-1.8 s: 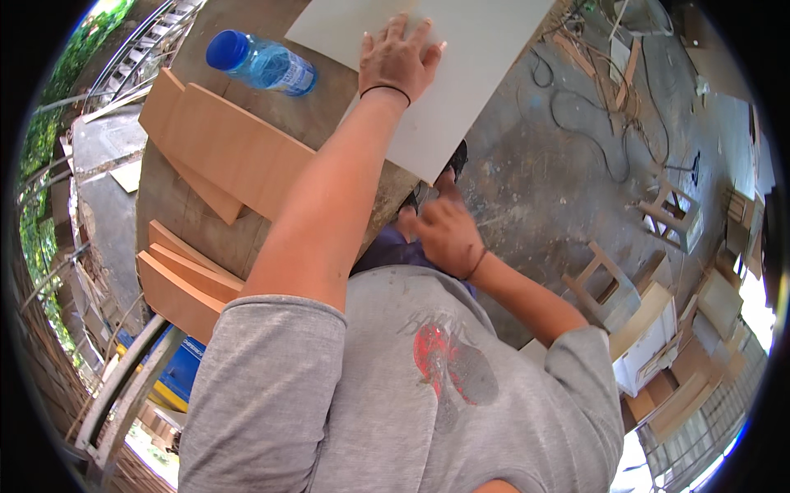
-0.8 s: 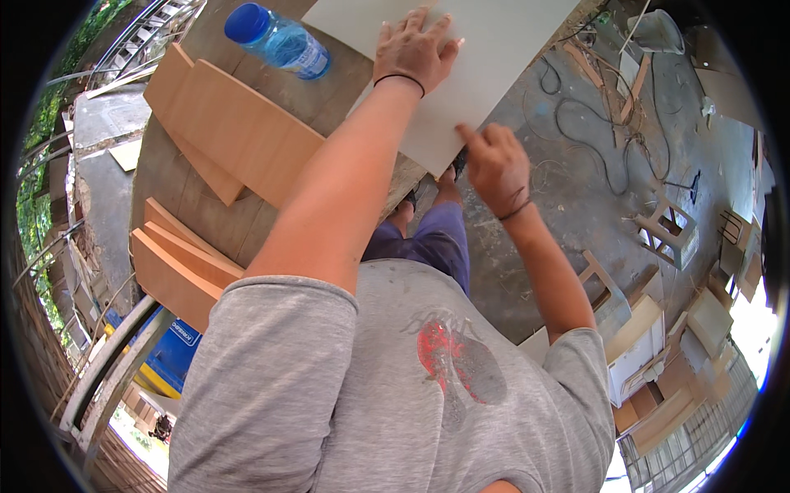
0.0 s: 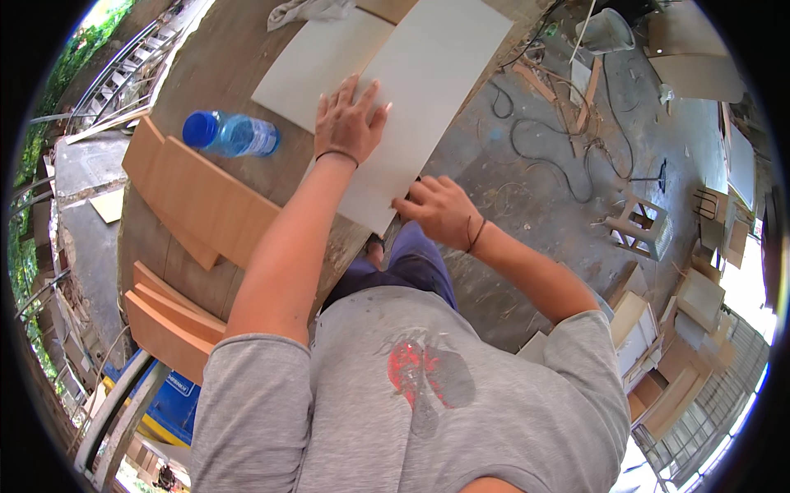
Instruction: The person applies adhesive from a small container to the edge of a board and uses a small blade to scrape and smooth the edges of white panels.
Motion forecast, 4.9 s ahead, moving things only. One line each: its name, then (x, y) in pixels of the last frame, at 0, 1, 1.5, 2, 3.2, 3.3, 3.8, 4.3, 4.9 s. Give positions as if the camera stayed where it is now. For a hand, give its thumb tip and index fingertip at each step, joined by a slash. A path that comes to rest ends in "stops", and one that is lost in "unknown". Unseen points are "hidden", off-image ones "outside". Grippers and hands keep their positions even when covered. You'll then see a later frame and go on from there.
long white panel: (405, 105) (406, 94) (406, 89) (406, 95) (423, 99) (416, 93) (376, 86) (395, 81) (381, 87)
small metal blade: (395, 206) hidden hidden hidden (455, 134) (461, 121) (512, 141) (524, 174) hidden
right hand: (426, 192)/(410, 186) (495, 64)/(481, 56) (509, 46)/(496, 36) (425, 189)/(409, 183) (451, 150)/(446, 133) (457, 131)/(451, 113) (516, 123)/(514, 110) (522, 169)/(521, 166) (477, 190)/(482, 185)

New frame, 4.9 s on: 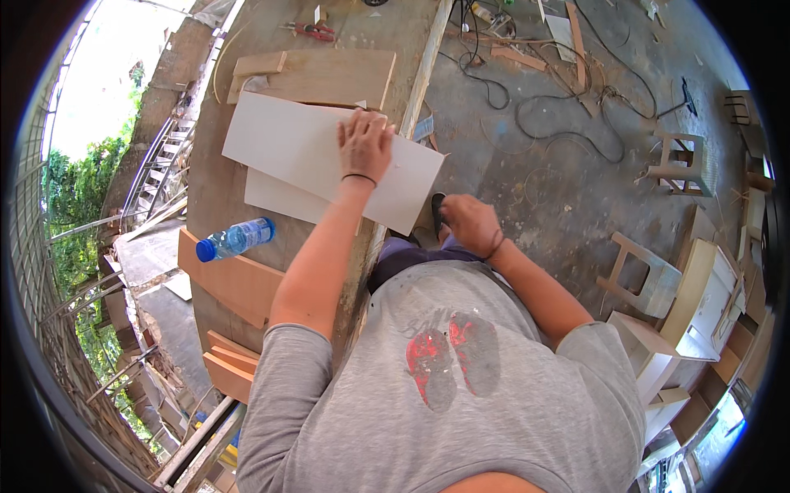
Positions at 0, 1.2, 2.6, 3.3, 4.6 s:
right hand: (447, 210)/(451, 203) (452, 184)/(448, 180) (451, 178)/(451, 175) (469, 149)/(467, 146) (446, 193)/(441, 187)

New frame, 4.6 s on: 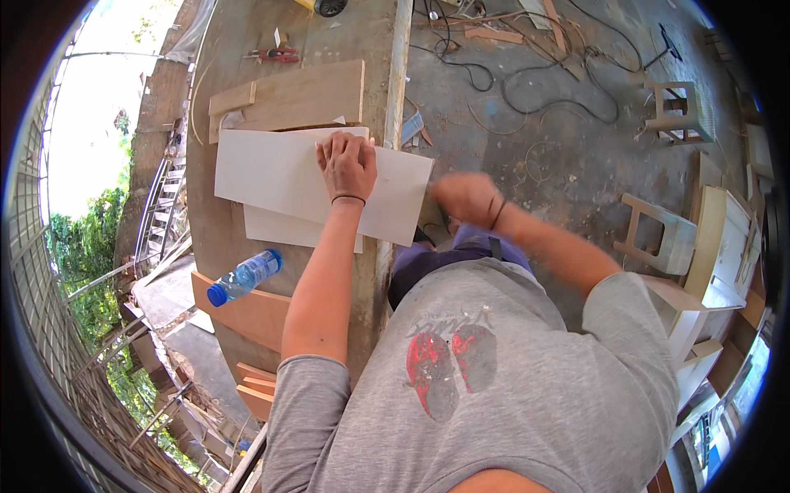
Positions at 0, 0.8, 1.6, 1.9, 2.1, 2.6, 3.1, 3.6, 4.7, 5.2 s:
small metal blade: hidden hidden (463, 116) (490, 158) (497, 162) (443, 160) hidden hidden hidden hidden
left hand: (369, 145)/(364, 144) (369, 144)/(364, 143) (394, 152)/(383, 141) (441, 159)/(433, 155) (408, 130)/(407, 131) (379, 179)/(361, 146) (384, 173)/(362, 141) stops
right hand: (443, 193)/(437, 188) (447, 168)/(449, 165) (462, 122)/(466, 121) (484, 141)/(481, 136) (493, 153)/(486, 146) (453, 173)/(446, 161) (431, 256)/(414, 250) (429, 252)/(411, 244) (447, 187)/(432, 174) (443, 209)/(428, 197)

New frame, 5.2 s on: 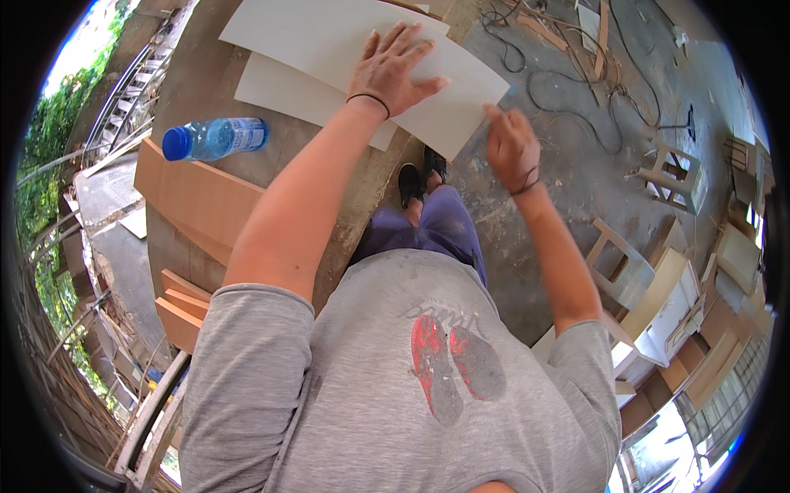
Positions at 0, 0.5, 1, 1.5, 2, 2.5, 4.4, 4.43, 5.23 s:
long white panel: (365, 62) (363, 58) (361, 58) (363, 56) (362, 54) (364, 55) (362, 48) (365, 47) (408, 63)
left hand: (441, 80)/(428, 39) (442, 79)/(430, 40) (442, 77)/(429, 39) (443, 79)/(429, 42) (440, 79)/(426, 41) (435, 78)/(424, 43) (453, 80)/(452, 53) (460, 83)/(455, 54) outside
right hand: (485, 141)/(476, 122) (453, 179)/(439, 164) (442, 197)/(430, 178) (475, 154)/(464, 133) (449, 182)/(436, 171) (448, 174)/(441, 163) (466, 185)/(447, 170) (481, 175)/(463, 158) (576, 105)/(585, 87)

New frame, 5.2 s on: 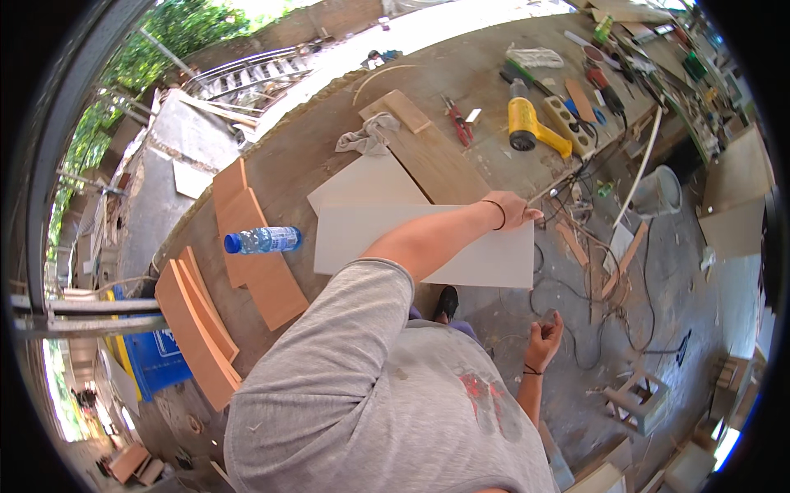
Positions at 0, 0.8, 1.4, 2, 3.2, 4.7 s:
long white panel: (426, 244) (399, 228) (403, 227) (403, 227) (416, 237) (418, 242)
small metal blade: (543, 324) (548, 288) (524, 274) (510, 299) (435, 272) (476, 241)
clear plastic bottle with blue cap: (264, 240) (264, 240) (263, 234) (279, 150) (285, 153) (285, 153)
left hand: (540, 216)/(519, 219) (448, 166)/(433, 154) (234, 216)/(231, 237) (284, 134)/(258, 144) (400, 221)/(385, 211) (398, 220)/(384, 210)
right hand: (534, 324)/(551, 312) (536, 298)/(549, 278) (518, 278)/(521, 268) (518, 297)/(515, 287) (444, 278)/(445, 274) (486, 247)/(480, 241)

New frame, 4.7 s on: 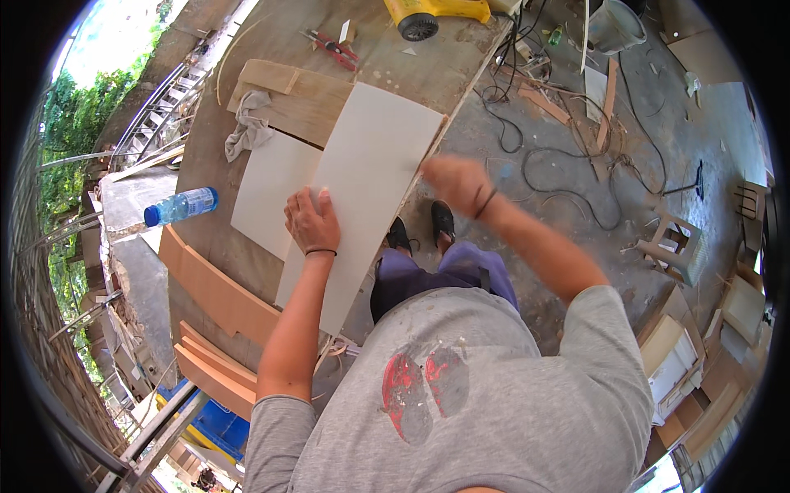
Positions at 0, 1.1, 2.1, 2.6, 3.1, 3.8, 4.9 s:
small metal blade: (421, 169) (426, 155) (452, 112) (464, 93) (485, 144) (443, 134) hidden
left hand: (325, 191)/(307, 188) (324, 194)/(306, 191) (324, 190)/(305, 188) (325, 193)/(308, 190) (336, 208)/(316, 187) (348, 204)/(333, 179) (346, 200)/(332, 176)
right hand: (437, 170)/(425, 166) (441, 159)/(433, 153) (461, 125)/(455, 120) (469, 105)/(469, 101) (493, 136)/(487, 129) (447, 146)/(439, 134) (377, 303)/(356, 293)

